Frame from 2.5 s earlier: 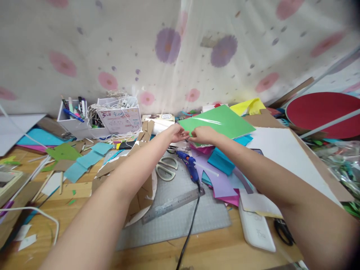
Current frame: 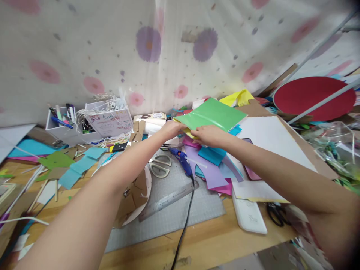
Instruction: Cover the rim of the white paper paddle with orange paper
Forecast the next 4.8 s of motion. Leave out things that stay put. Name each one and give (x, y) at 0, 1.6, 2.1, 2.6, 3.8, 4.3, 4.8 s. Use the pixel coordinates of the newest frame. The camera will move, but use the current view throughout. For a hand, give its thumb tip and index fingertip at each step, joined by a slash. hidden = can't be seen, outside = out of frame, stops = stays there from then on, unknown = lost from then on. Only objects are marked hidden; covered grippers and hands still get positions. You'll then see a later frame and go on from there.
green-topped stack of colored paper: (211, 117) (214, 115) (216, 115) (220, 116) (221, 114) stops
left hand: (182, 133)/(186, 130) (189, 132)/(192, 132) (193, 134)/(196, 130) (194, 131)/(196, 130) (196, 128)/(195, 129) (199, 131)/(196, 129) (194, 126)/(193, 127)
right hand: (195, 141)/(194, 138) (202, 135)/(200, 136) (203, 136)/(203, 138) (202, 135)/(201, 135) (209, 133)/(209, 135) (206, 133)/(207, 133) (204, 132)/(203, 134)

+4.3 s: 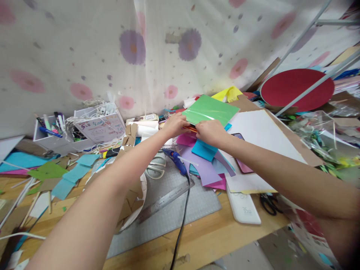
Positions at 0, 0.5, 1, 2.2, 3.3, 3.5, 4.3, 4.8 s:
orange paper sheet: (192, 130) (190, 128) (191, 134) (46, 124) (113, 192) (117, 191) (117, 192) (121, 191)
green-topped stack of colored paper: (210, 113) (211, 112) (208, 114) (202, 121) stops
left hand: (190, 130)/(188, 128) (185, 125)/(184, 126) (181, 127)/(181, 128) outside (128, 190)/(129, 171) (114, 184)/(110, 169) (126, 200)/(123, 179) (124, 225)/(121, 182)
right hand: (197, 131)/(198, 131) (195, 131)/(194, 133) (197, 133)/(199, 131) (101, 136)/(106, 109) (124, 190)/(125, 171) (120, 199)/(130, 171) unknown

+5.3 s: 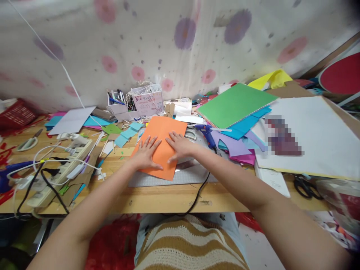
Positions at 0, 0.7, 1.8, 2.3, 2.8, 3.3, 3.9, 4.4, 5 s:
orange paper sheet: (161, 147) (159, 149) (153, 150) (148, 140) (159, 156) stops
left hand: (162, 168)/(161, 140) (155, 149)/(146, 138) (135, 134)/(133, 133) (109, 142)/(101, 141) (163, 149)/(155, 135) (161, 149)/(153, 135) (153, 146)/(151, 137) (153, 173)/(154, 146) (151, 174)/(146, 143)
right hand: (166, 164)/(166, 138) (152, 147)/(152, 138) (172, 129)/(175, 121) (172, 131)/(169, 125) (168, 142)/(168, 124) (164, 166)/(165, 138) (163, 164)/(166, 138) (164, 165)/(165, 139) (171, 170)/(167, 141)

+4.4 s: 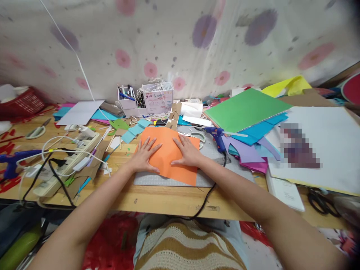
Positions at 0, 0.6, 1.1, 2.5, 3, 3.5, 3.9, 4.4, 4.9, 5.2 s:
left hand: (159, 172)/(161, 145) (157, 173)/(153, 141) (154, 172)/(154, 139) unknown
right hand: (171, 165)/(173, 138) (179, 171)/(175, 140) (179, 172)/(174, 140) (215, 141)/(222, 136) (212, 141)/(219, 141) (171, 147)/(166, 137) (164, 162)/(166, 141) (164, 168)/(165, 140) (167, 168)/(167, 140) unknown

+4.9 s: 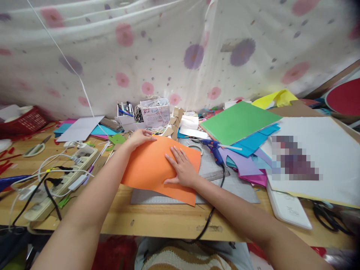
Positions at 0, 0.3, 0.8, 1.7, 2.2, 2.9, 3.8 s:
orange paper sheet: (161, 168) (162, 169) (156, 169) (150, 153) (140, 136) (144, 149) (161, 173)
white paper and cardboard paddle: (172, 129) (173, 129) (170, 127) (153, 107) (158, 107) (150, 106) (159, 137)
left hand: (158, 140)/(153, 135) (158, 144)/(154, 132) (155, 143)/(150, 134) (129, 131)/(126, 117) (118, 141)/(113, 133) (117, 154)/(115, 147) (157, 162)/(152, 147)

